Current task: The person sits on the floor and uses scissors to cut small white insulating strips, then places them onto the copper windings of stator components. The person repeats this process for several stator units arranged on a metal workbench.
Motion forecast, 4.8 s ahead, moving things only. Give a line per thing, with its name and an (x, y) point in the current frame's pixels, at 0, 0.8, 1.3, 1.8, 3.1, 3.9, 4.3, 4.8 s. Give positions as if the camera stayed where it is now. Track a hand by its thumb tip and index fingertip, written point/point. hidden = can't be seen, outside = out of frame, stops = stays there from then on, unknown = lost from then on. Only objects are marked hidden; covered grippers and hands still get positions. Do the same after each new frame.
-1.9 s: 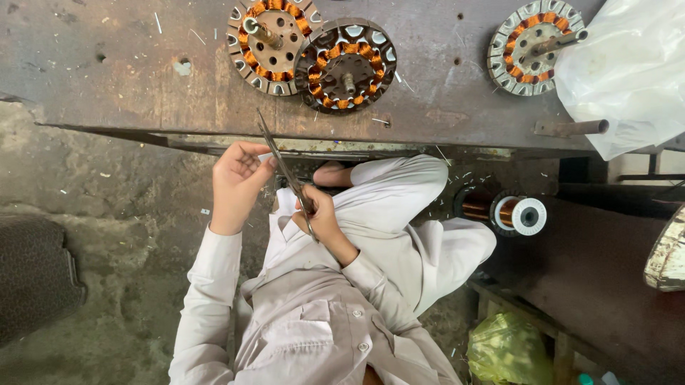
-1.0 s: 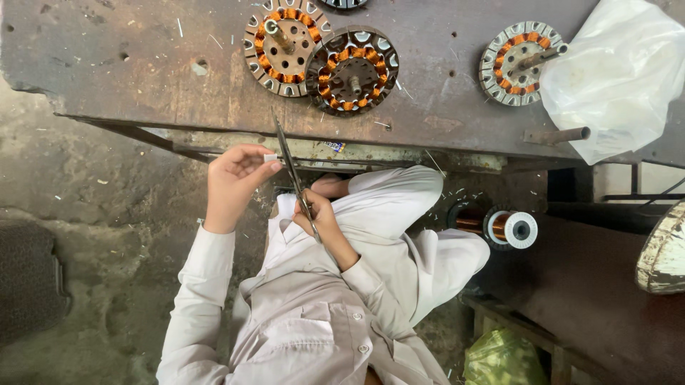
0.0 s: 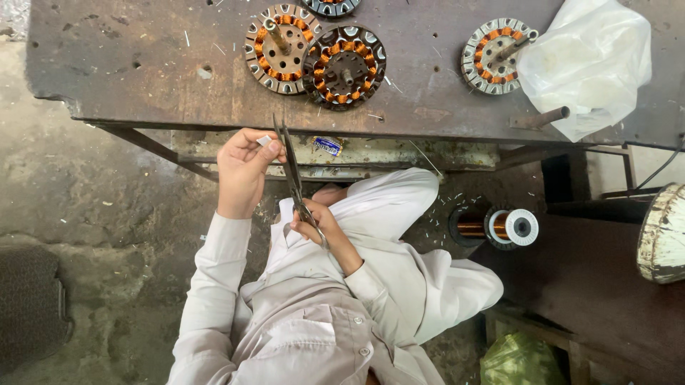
large metal scissors: (294, 182) (292, 194) (295, 193) (298, 194) (291, 195) (299, 192) (286, 200) (308, 193)
small white insulating strip: (264, 140) (272, 142) (282, 147) (286, 151) (263, 140) (257, 138) (259, 142) (302, 148)
left hand: (275, 145)/(273, 137) (272, 147)/(265, 135) (278, 150)/(272, 136) (281, 154)/(276, 141) (259, 144)/(252, 138) (259, 141)/(252, 129) (256, 135)/(261, 125) (299, 150)/(295, 133)
right hand: (290, 226)/(296, 222) (301, 233)/(290, 224) (305, 238)/(295, 231) (299, 231)/(302, 234) (296, 231)/(295, 231) (300, 231)/(296, 229) (302, 242)/(292, 239) (287, 236)/(299, 228)

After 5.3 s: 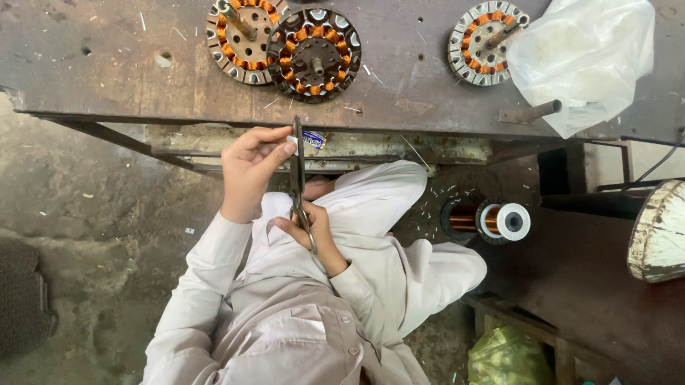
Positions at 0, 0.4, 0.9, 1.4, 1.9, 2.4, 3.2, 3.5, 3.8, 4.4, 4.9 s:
large metal scissors: (300, 187) (292, 181) (285, 187) (291, 183) (365, 172) (408, 102) (410, 73) stops
small white insulating strip: (292, 143) (272, 134) (264, 133) (259, 132) (265, 143) (294, 147) (335, 154) (342, 157) (351, 166) (328, 179) (373, 139)
left hand: (289, 148)/(286, 131) (272, 140)/(273, 123) (266, 153)/(258, 155) (259, 137)/(252, 126) (265, 147)/(264, 143) (291, 151)/(284, 145) (313, 161)/(311, 154) (327, 160)/(323, 157) (337, 171)/(335, 168) (310, 176)/(301, 169) (315, 69)/(303, 40)
right hand: (277, 221)/(295, 224) (278, 216)/(292, 222) (283, 225)/(295, 235) (284, 222)/(293, 225) (344, 190)/(356, 199) (399, 140)/(409, 147) (355, 156)/(358, 147) (358, 164)/(360, 150) (358, 166)/(361, 160) (344, 187)/(346, 169) (369, 151)/(379, 141)

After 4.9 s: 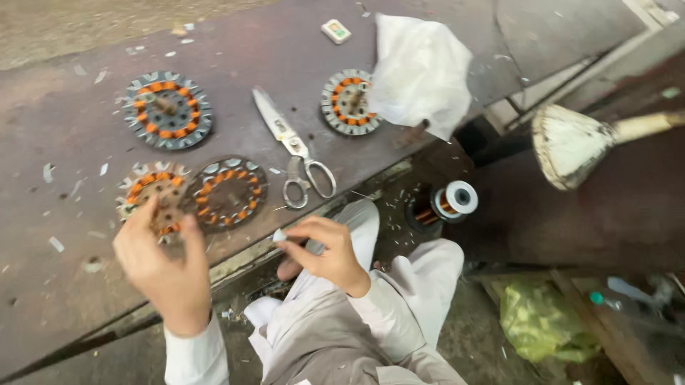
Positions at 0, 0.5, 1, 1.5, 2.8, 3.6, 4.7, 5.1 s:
dark stator with copper windings: (226, 195) (202, 196) (226, 198) (240, 211) (241, 204) (237, 219) (260, 245) (260, 245)
small white insulating strip: (279, 235) (227, 204) (223, 204) (253, 207) hidden (230, 218) hidden hidden
left hand: (187, 221)/(159, 210) (193, 199)/(166, 173) (223, 215)/(205, 191) (246, 219)/(234, 199) (249, 212)/(238, 189) (234, 222)/(215, 208) (259, 251)/(240, 240) (256, 251)/(238, 238)
right hand: (283, 246)/(285, 234) (229, 213)/(231, 201) (229, 205)/(229, 193) (256, 212)/(254, 196) (266, 208)/(264, 194) (235, 217)/(235, 198) (265, 248)/(261, 223) (261, 246)/(257, 221)

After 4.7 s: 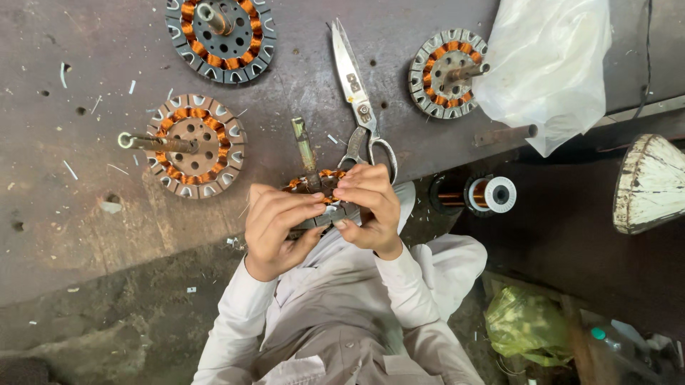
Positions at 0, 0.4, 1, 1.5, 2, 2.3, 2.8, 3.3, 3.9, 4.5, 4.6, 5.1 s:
dark stator with copper windings: (319, 203) (319, 203) (282, 150) (275, 150) (270, 137) stops
bunch of white insulating pieces: hidden hidden hidden hidden hidden hidden hidden hidden hidden (549, 98) (512, 95) (360, 114)
white plastic bag: (544, 66) (544, 66) (544, 66) (544, 66) (544, 66) (544, 66) (566, 78) (520, 48) (547, 48) (588, 68) stops
left hand: (328, 223)/(315, 206) (326, 221)/(312, 202) (266, 161)/(248, 134) (259, 190)/(225, 140) (226, 224)/(176, 219) (413, 250)/(429, 235) (535, 134)/(568, 130) (518, 85)/(517, 84) (535, 88)/(539, 91) (582, 109)/(590, 105) (551, 114)/(562, 108) (377, 127)/(386, 118)
right hand: (333, 218)/(339, 190) (332, 216)/(337, 187) outside outside outside (451, 212)/(459, 198) (447, 204)/(445, 200) (436, 203)/(434, 202) (430, 200)/(428, 199) (421, 198)/(421, 196) (425, 197)/(426, 196) (354, 204)/(362, 181)

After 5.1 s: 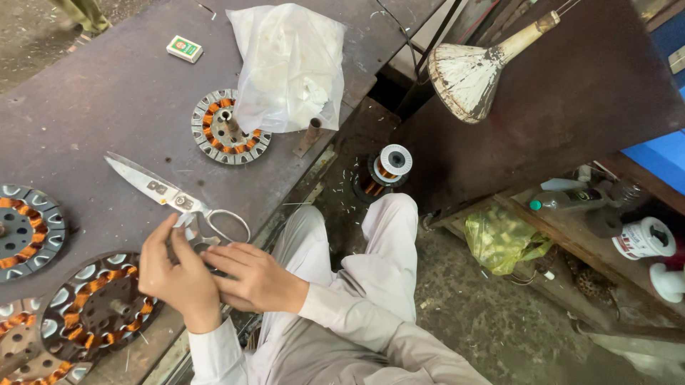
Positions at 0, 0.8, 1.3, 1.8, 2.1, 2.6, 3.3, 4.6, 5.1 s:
large metal scissors: (181, 201) (251, 230) (270, 282) (281, 278) (312, 272) (301, 292) (263, 322) (229, 351) (223, 352)
small white insulating strip: hidden hidden hidden hidden hidden (281, 324) (236, 312) (188, 371) (186, 376)
bunch of white insulating pieces: (185, 220) (195, 213) (202, 211) (199, 213) (194, 216) (192, 222) stops
left hand: (175, 229)/(173, 218) (186, 218)/(183, 208) (206, 215)/(202, 212) (205, 222)/(201, 227) (194, 230)/(192, 236) (278, 326)/(277, 317) (229, 324)/(223, 319) (186, 373)/(174, 371) (188, 375)/(177, 370)
right hand: (218, 294)/(202, 274) (264, 279)/(273, 253) (265, 325)/(270, 310) (287, 311)/(277, 311) (304, 309)/(291, 297) (289, 318)/(299, 309) (252, 364)/(253, 331) (234, 383)/(243, 362) outside/(230, 364)

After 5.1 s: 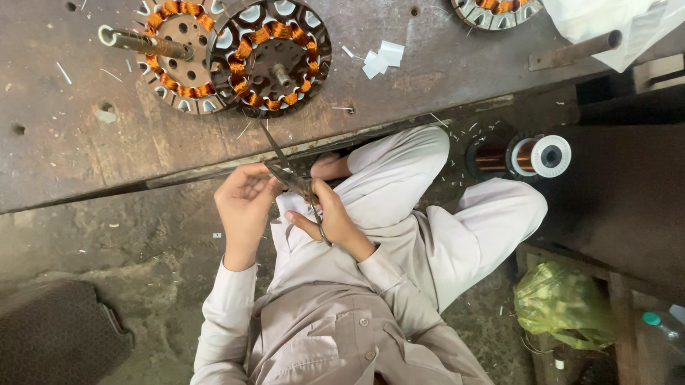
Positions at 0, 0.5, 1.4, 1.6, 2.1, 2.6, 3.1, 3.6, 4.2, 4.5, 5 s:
small white insulating strip: (274, 179) (265, 183) (241, 143) (246, 140) (272, 151) (268, 151) (280, 164) (268, 153) (255, 142) (270, 144) (292, 145)
left hand: (276, 180)/(271, 168) (265, 186)/(257, 170) (238, 149)/(229, 136) (247, 148)/(237, 128) (273, 158)/(261, 137) (270, 157)/(257, 142) (275, 166)/(265, 150) (270, 157)/(260, 151) (264, 147)/(256, 136) (267, 143)/(260, 139) (289, 150)/(281, 130)
right hand: (289, 218)/(304, 200) (293, 214)/(320, 216) (287, 237)/(300, 223) (289, 239)/(299, 224) (295, 228)/(314, 224) (295, 224)/(315, 225) (295, 222)/(312, 222) (306, 229)/(324, 235) (307, 234)/(327, 238) (306, 239)/(319, 234) (298, 230)/(316, 228)

